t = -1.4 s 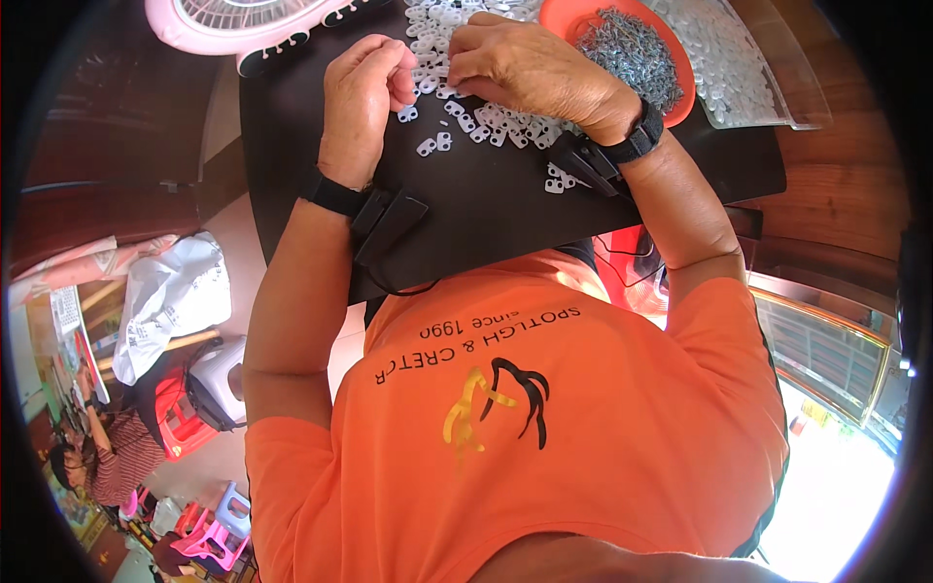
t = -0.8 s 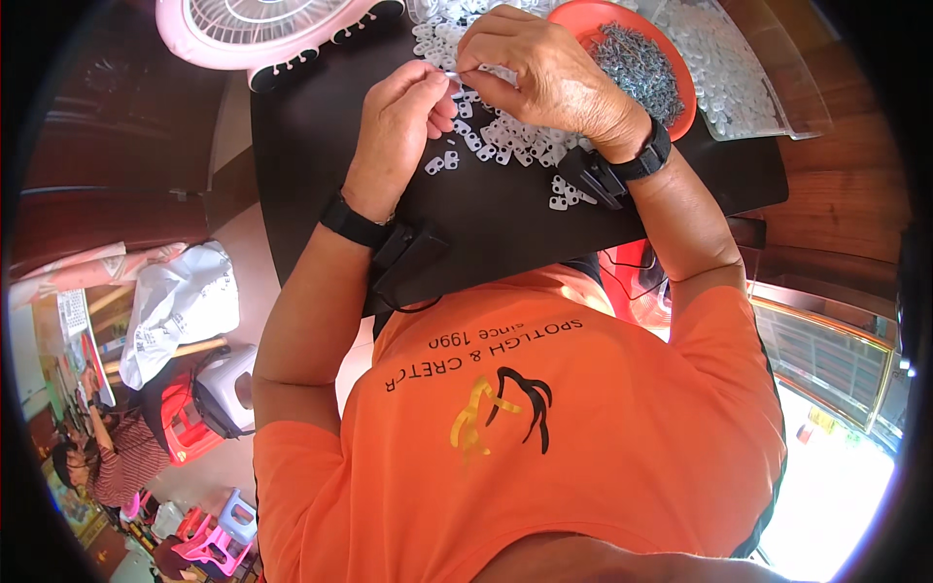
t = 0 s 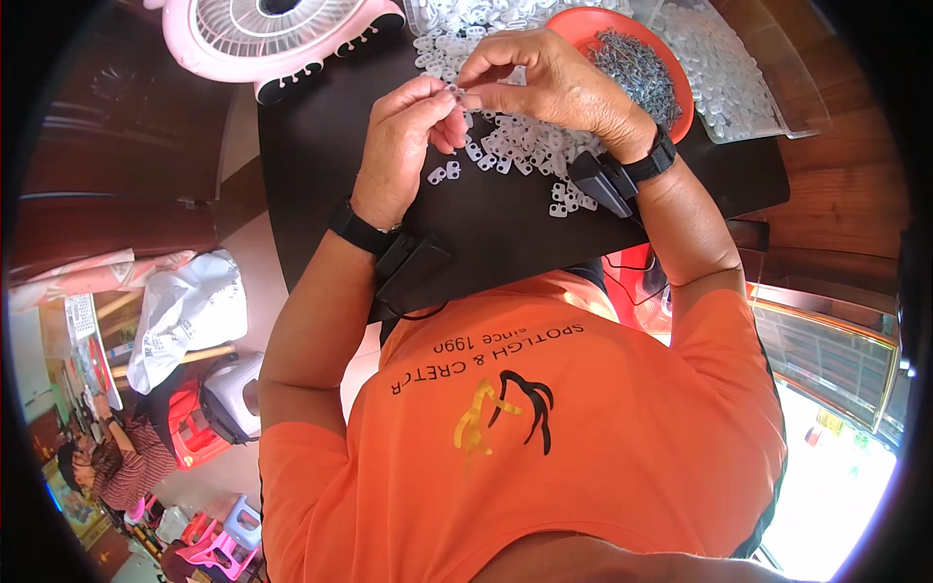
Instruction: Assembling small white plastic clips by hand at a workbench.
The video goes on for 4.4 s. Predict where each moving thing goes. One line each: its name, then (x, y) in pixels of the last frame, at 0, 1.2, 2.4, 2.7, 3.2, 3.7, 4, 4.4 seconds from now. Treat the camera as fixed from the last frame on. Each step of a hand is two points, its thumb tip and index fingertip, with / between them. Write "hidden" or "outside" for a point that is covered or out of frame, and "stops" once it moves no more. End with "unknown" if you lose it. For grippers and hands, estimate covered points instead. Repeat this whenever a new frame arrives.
white plastic clip half: (455, 92) (413, 66) (417, 76) (421, 80) (436, 83) (448, 96) stops
small metal spring: hidden hidden hidden hidden (462, 67) (449, 88) (455, 80) (455, 82)
left hand: (450, 91)/(466, 111) (417, 73)/(425, 88) (413, 78)/(426, 94) (416, 81)/(430, 96) (430, 88)/(445, 105) (444, 94)/(458, 114) stops
right hand: (475, 96)/(471, 85) (501, 98)/(497, 92) (504, 70)/(507, 66) (477, 71)/(465, 61) (467, 67)/(470, 71) (460, 80)/(455, 88) (464, 72)/(461, 80) (463, 73)/(459, 84)

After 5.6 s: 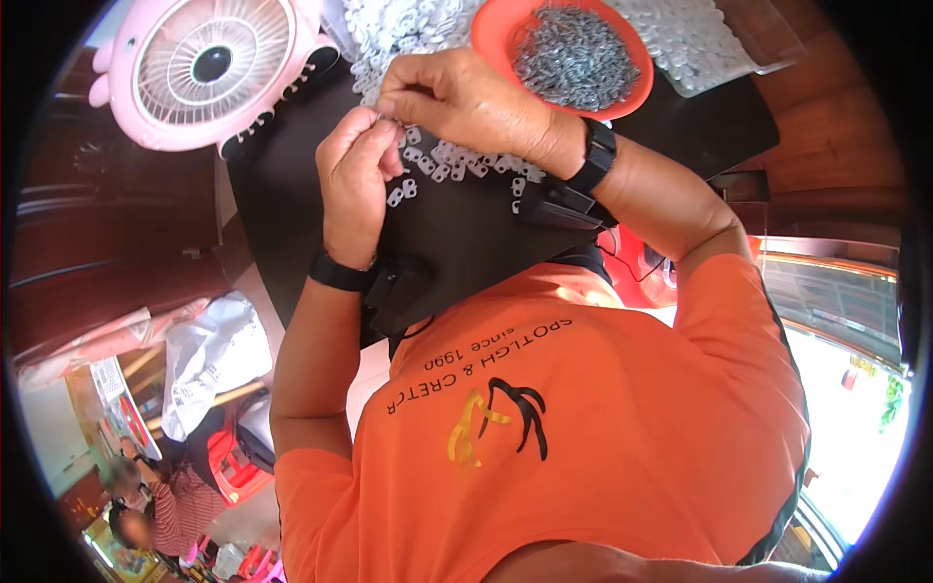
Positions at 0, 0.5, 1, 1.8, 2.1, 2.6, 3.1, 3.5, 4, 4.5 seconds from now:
white plastic clip half: (386, 118) (360, 109) (366, 107) (375, 113) (369, 112) (340, 105) (358, 102) (357, 103) (380, 110) (393, 117)
left hand: (385, 118)/(397, 136) (356, 112)/(371, 127) (363, 111)/(376, 126) (372, 116)/(385, 133) (364, 114)/(380, 128) (336, 107)/(353, 109) (355, 103)/(369, 107) (356, 105)/(373, 115) (379, 114)/(392, 134) (391, 120)/(403, 140)
right hand: (388, 103)/(394, 104) (473, 33)/(480, 27) (473, 124)/(466, 115) (436, 83)/(431, 75) (439, 88)/(429, 75) (437, 107)/(423, 96) (406, 111)/(400, 97) (397, 84)/(393, 77) (406, 74)/(393, 75) (408, 91)/(390, 88)

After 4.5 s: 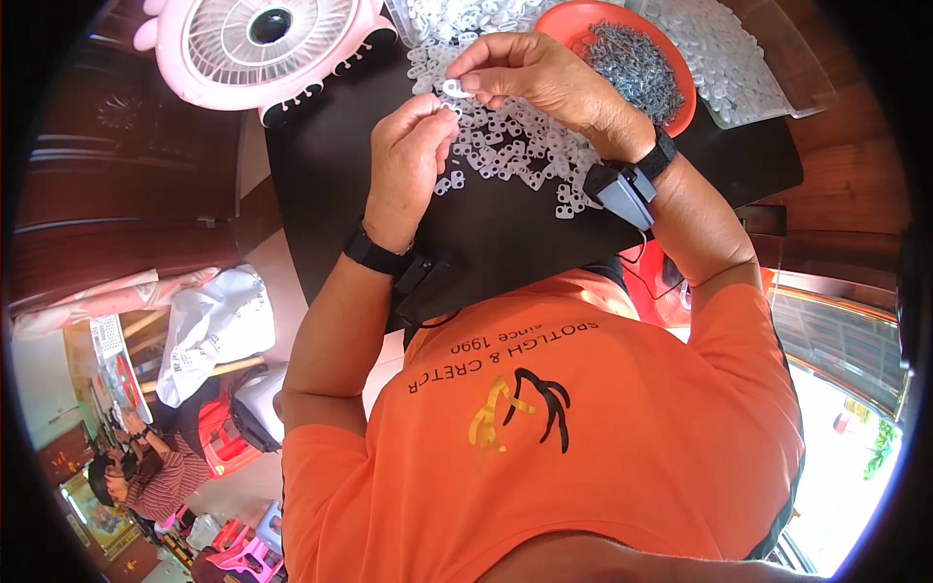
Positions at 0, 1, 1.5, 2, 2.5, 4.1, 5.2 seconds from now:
white plastic clip half: (456, 89) (440, 96) (442, 103) (444, 106) (450, 111) hidden hidden
left hand: (449, 111)/(457, 133) (435, 105)/(450, 118) (429, 103)/(450, 114) (423, 102)/(446, 115) (431, 104)/(451, 127) (422, 97)/(442, 88) (514, 568)/(528, 571)
right hand: (470, 86)/(451, 80) (446, 127)/(441, 93) (451, 129)/(437, 99) (450, 129)/(438, 99) (455, 133)/(441, 108) unknown

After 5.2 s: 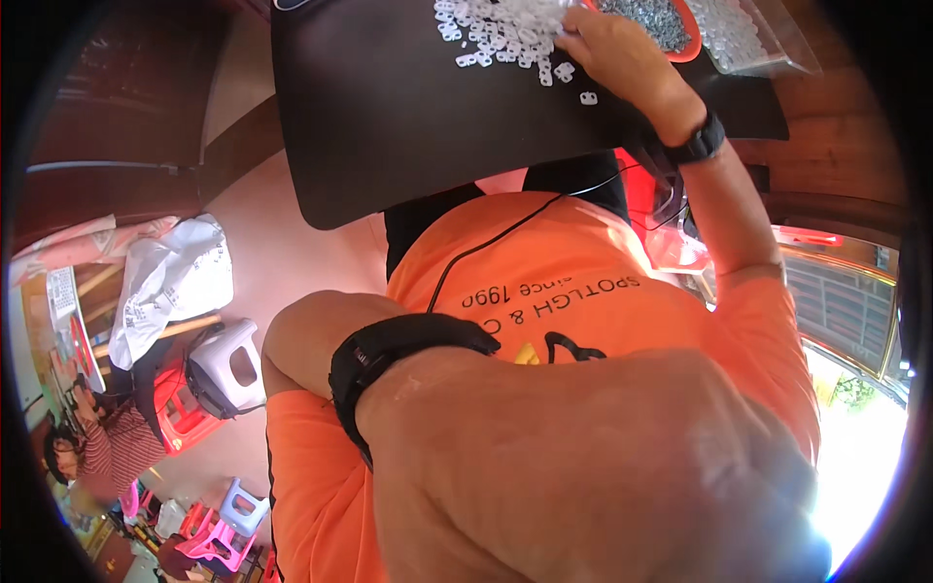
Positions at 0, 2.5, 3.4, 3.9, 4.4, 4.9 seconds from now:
white plastic clip half: hidden (559, 45) (497, 6) (489, 11) (482, 18) (494, 24)
right hand: (560, 38)/(574, 28) (560, 48)/(567, 44) (513, 4)/outside (500, 22)/(501, 2) outside (603, 2)/(602, 3)

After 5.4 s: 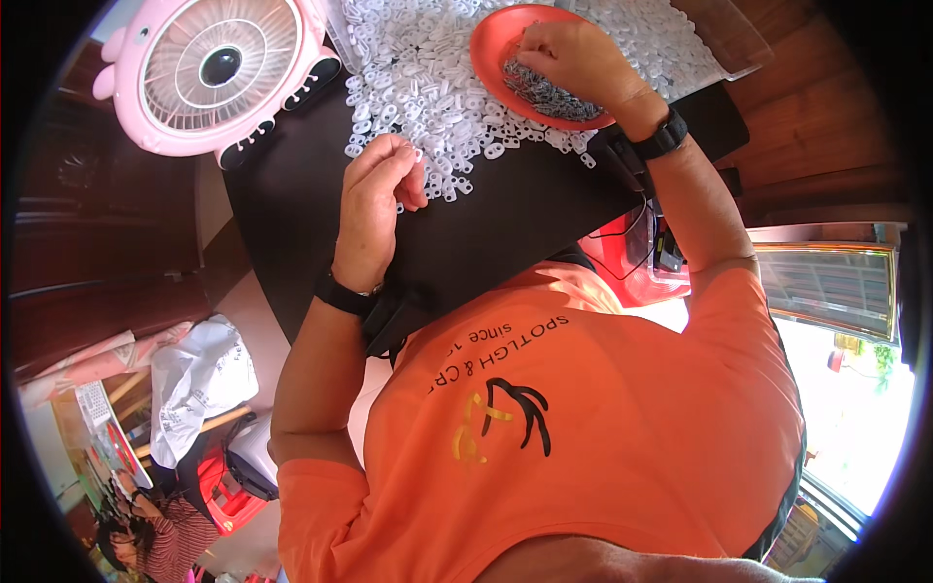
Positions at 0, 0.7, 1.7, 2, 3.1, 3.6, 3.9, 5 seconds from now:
white plastic clip half: (417, 154) (406, 150) (408, 153) (414, 154) (414, 155) (382, 143) (391, 145) (394, 149)
white plastic clip half: hidden hidden hidden hidden hidden (435, 162) (424, 136) (404, 123)
left hand: (405, 148)/(418, 167) (399, 145)/(411, 164) (410, 159)/(414, 167) (419, 162)/(416, 169) (411, 157)/(413, 174) (377, 146)/(387, 160) (384, 144)/(398, 159) (391, 153)/(398, 169)
right hand: (526, 52)/(530, 50) (419, 135)/(414, 142) (422, 148)/(432, 146) (426, 152)/(428, 146) (420, 142)/(429, 136) (448, 164)/(441, 154) (432, 134)/(423, 127) (420, 123)/(398, 112)

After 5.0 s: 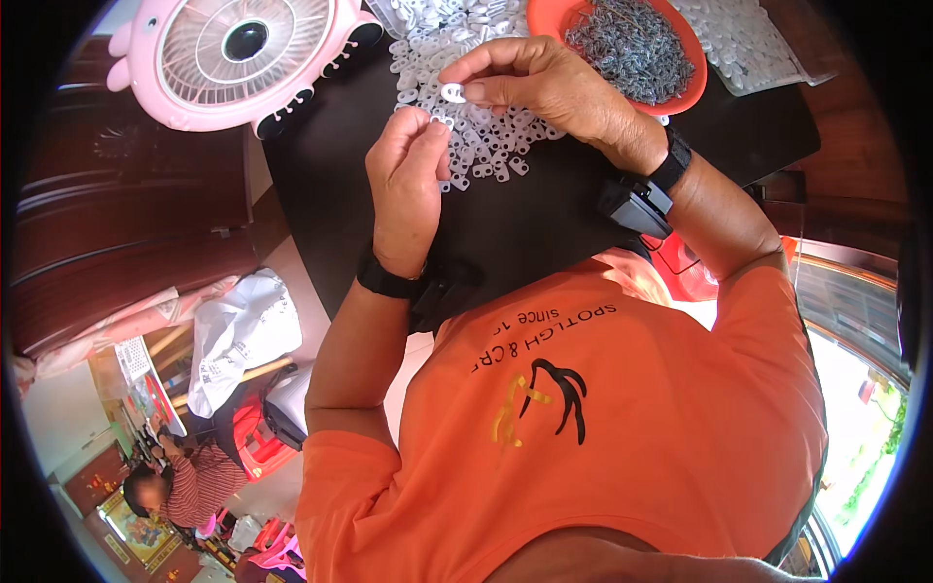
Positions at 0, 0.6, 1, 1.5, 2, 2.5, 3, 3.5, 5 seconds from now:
white plastic clip half: (442, 121) (445, 124) (446, 124) (448, 125) (450, 125) (448, 127) (452, 133) (454, 136) (451, 127)
white plastic clip half: (453, 93) (451, 100) (451, 100) (456, 98) (453, 111) (448, 114) (450, 122) (454, 126) (451, 119)
right hand: (470, 93)/(446, 81) (466, 101)/(449, 89) (466, 103)/(451, 91) (472, 97)/(456, 91) (469, 112)/(453, 100) (461, 135)/(450, 112) (468, 151)/(447, 118) (461, 145)/(457, 122) (464, 151)/(442, 122)

